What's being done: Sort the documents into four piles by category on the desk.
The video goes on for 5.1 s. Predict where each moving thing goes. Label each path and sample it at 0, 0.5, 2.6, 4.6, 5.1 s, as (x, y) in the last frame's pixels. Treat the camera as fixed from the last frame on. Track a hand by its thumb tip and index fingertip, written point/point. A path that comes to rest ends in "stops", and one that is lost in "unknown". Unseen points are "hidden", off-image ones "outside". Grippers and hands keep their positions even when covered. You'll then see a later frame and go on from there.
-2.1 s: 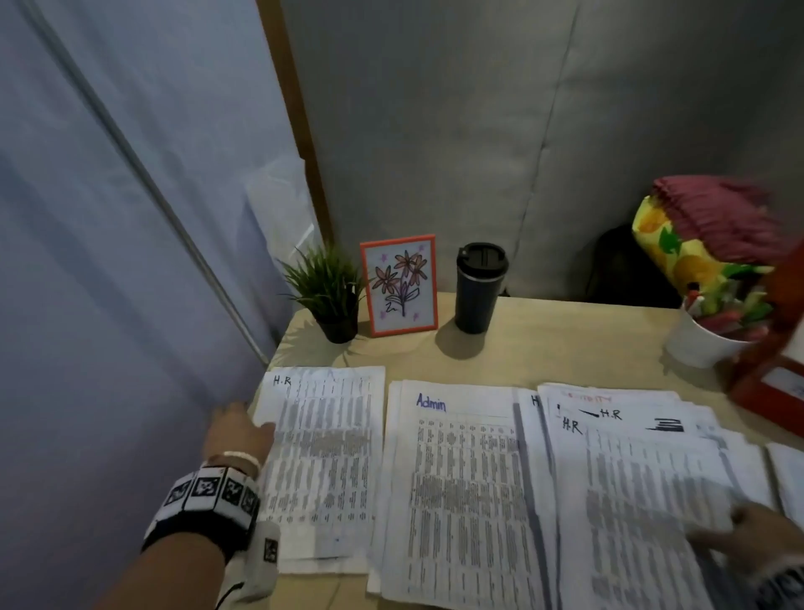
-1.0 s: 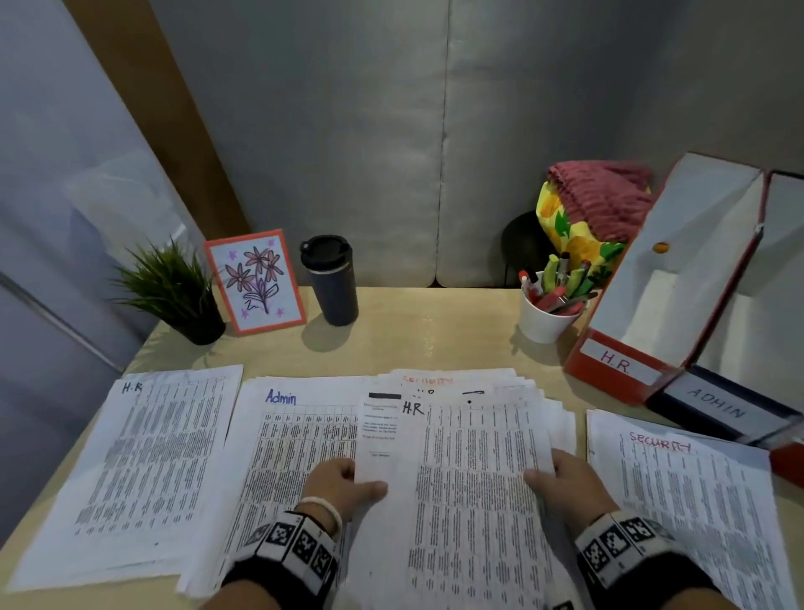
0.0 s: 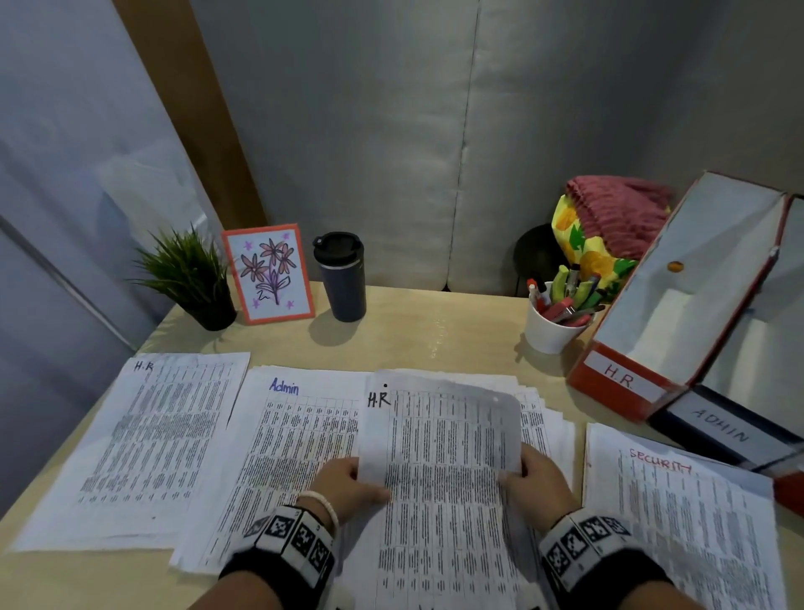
printed sheets with black H.R heading: (440, 493) (450, 477) hidden (95, 423) hidden
right hand: (500, 470)/(488, 454) (510, 493)/(500, 480) unknown

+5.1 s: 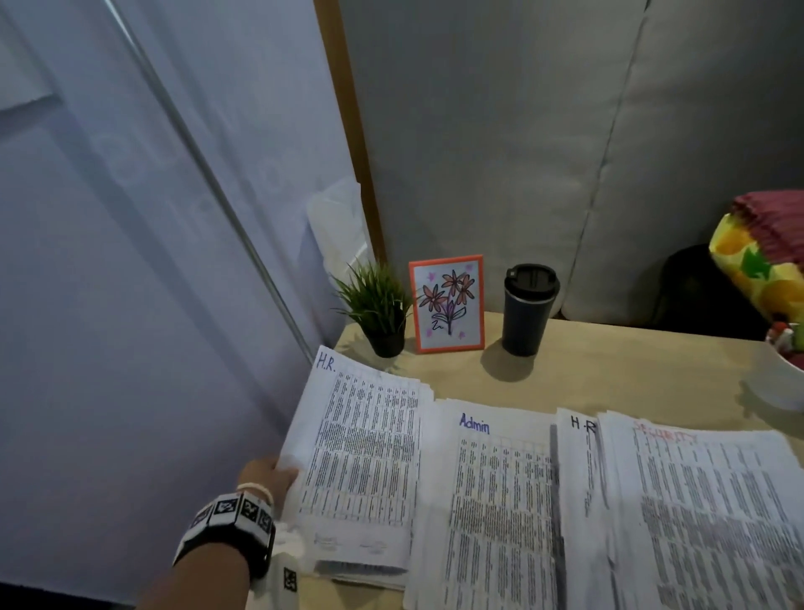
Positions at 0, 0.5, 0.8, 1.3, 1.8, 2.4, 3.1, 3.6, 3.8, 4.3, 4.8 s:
printed sheets with scrawled red SECURITY heading: (710, 522) (728, 544) (743, 560) outside outside (785, 590) outside outside outside outside outside

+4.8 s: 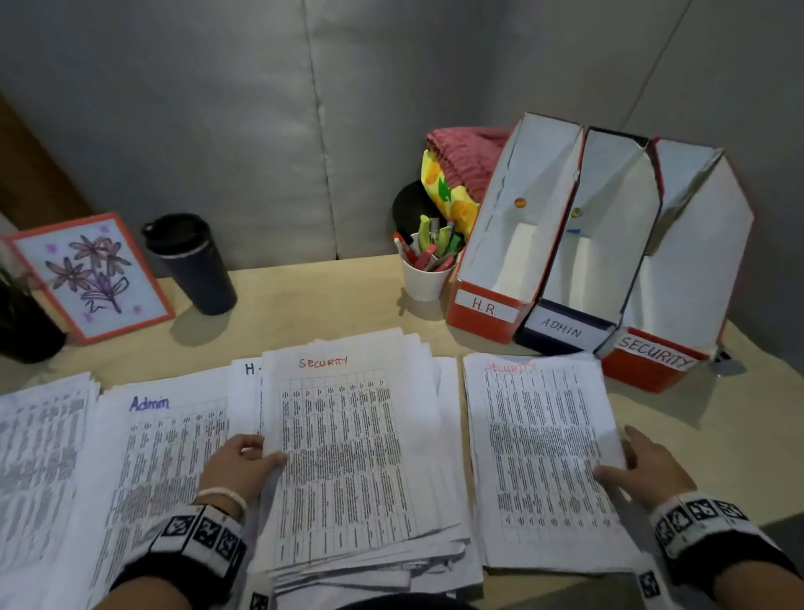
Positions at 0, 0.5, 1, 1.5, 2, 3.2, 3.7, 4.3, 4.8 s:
printed sheets with scrawled red SECURITY heading: (546, 455) (534, 425) (534, 425) (534, 425) (534, 425) (534, 425) (534, 425) hidden hidden
printed sheets with neat red SECURITY heading: (345, 453) (346, 453) (351, 487) (347, 481) (356, 462) (336, 383) (440, 408) (538, 451) (542, 425)
left hand: (289, 458)/(267, 446) (288, 466)/(290, 457) (261, 471)/(277, 460) (272, 448)/(270, 442) (266, 468)/(282, 461) (270, 403)/(274, 372) (402, 410)/(380, 384) (451, 450)/(458, 412) (271, 462)/(263, 442)
right hand: (595, 474)/(610, 440) (423, 439)/(429, 404) (423, 447)/(413, 442) (419, 451)/(414, 446) (423, 437)/(420, 433) (417, 385)/(400, 355) (510, 402)/(497, 399) (598, 449)/(605, 433) (425, 425)/(432, 414)

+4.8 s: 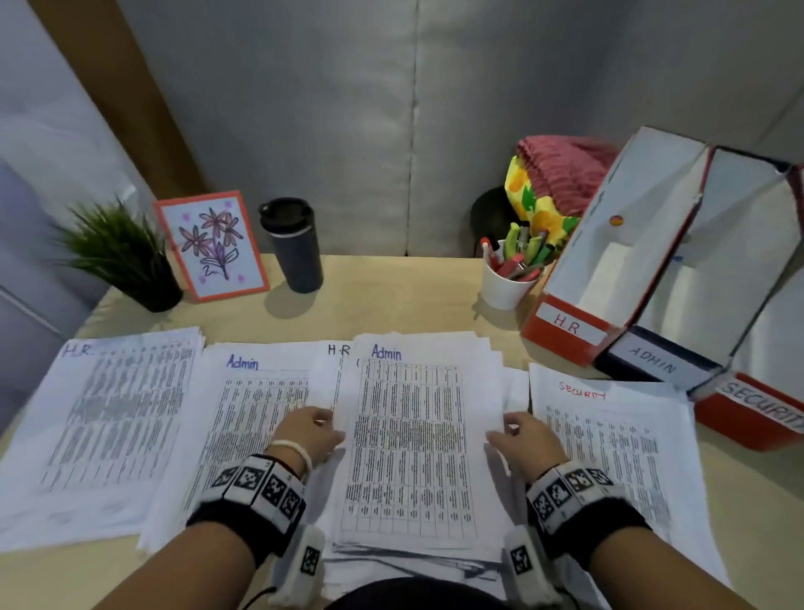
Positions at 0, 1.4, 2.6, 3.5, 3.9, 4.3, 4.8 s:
printed sheets with blue Admin heading: (415, 440) (418, 442) (426, 487) (421, 461) (418, 464) (438, 324) (408, 365)
left hand: (342, 436)/(335, 417) (364, 409)/(356, 432) (355, 433)/(340, 416) (367, 458)/(367, 454) (376, 444)/(368, 436) (365, 346)/(364, 327) (331, 383)/(332, 372)
right hand: (491, 432)/(498, 424) (505, 457)/(494, 453) (487, 468)/(487, 461) (487, 455)/(492, 418) (488, 429)/(483, 419) (520, 349)/(514, 322) (475, 390)/(469, 384)

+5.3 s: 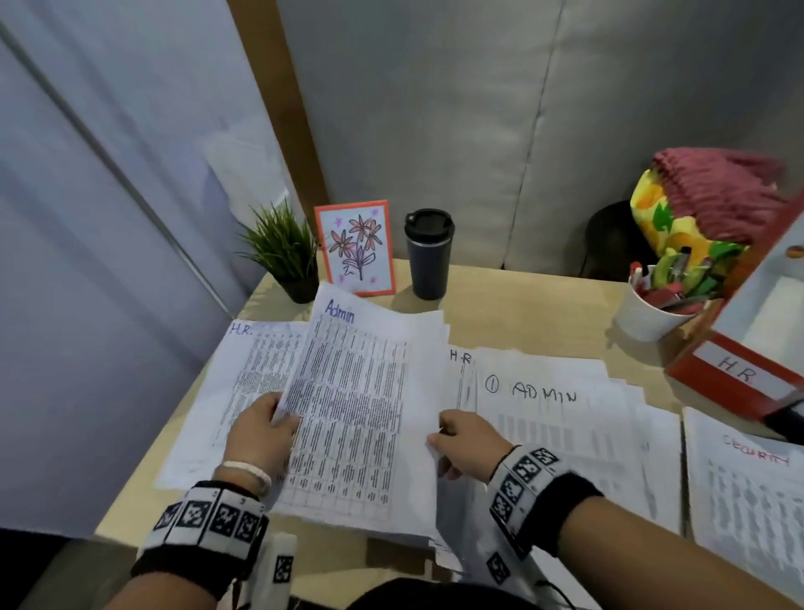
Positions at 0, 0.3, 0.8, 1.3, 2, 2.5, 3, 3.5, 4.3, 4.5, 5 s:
printed sheets with blue Admin heading: (358, 415) (350, 430) (340, 410) (372, 433) (380, 432) stops
printed sheets headed ① ADMIN: (559, 440) (559, 440) (559, 440) (559, 440) (559, 440) (601, 475) (626, 478) (636, 553) (640, 506) (661, 542) (645, 513)
left hand: (294, 412)/(295, 407) (299, 428)/(300, 426) (287, 407)/(289, 404) (329, 432)/(327, 421) (492, 444)/(453, 400) (497, 459)/(460, 399) (518, 448)/(488, 434) (508, 457)/(485, 444) (509, 469)/(476, 435) (526, 476)/(474, 433) (514, 474)/(481, 428)
right hand: (431, 432)/(441, 442) (423, 443)/(423, 445) (462, 435)/(467, 429) (618, 478)/(638, 467) (632, 488)/(645, 498) (669, 477)/(680, 479) (686, 489)/(674, 476) (672, 499)/(662, 494) (685, 492)/(677, 474) (747, 521)/(697, 485) (697, 491)/(690, 487)

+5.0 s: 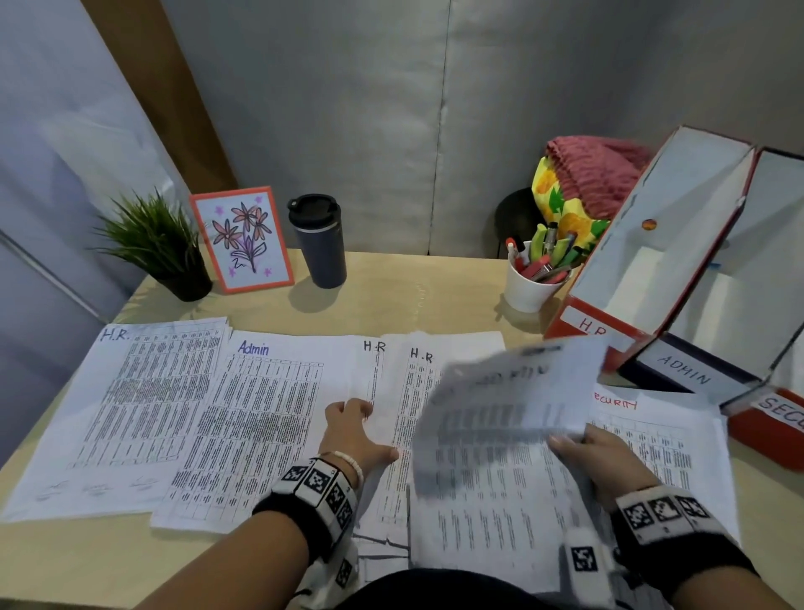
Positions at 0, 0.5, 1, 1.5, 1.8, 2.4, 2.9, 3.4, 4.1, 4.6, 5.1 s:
printed sheets headed ① ADMIN: (500, 465) (469, 433) (434, 416) (250, 417) (248, 426) (265, 427) stops
printed table sheets with small black H.R heading: (415, 390) (415, 390) (415, 390) (415, 390) (415, 390) (415, 390) (455, 444) (506, 413) (486, 427) (450, 438) (453, 454)
left hand: (399, 449)/(371, 409) (412, 424)/(401, 403) (368, 436)/(371, 434) (183, 439)/(189, 433) (185, 437)/(191, 433) (283, 412)/(286, 393) (350, 429)/(351, 415) (399, 442)/(367, 416) (394, 433)/(364, 431) (396, 416)/(379, 404) (359, 432)/(390, 438)
right hand: (553, 440)/(547, 437) (522, 425)/(517, 429) (485, 413)/(482, 416) (436, 463)/(439, 455) (433, 465)/(436, 458) (500, 442)/(515, 432) (509, 437)/(533, 429) (564, 417)/(561, 435) (544, 428)/(542, 442) (510, 441)/(507, 435) (505, 436)/(509, 408)

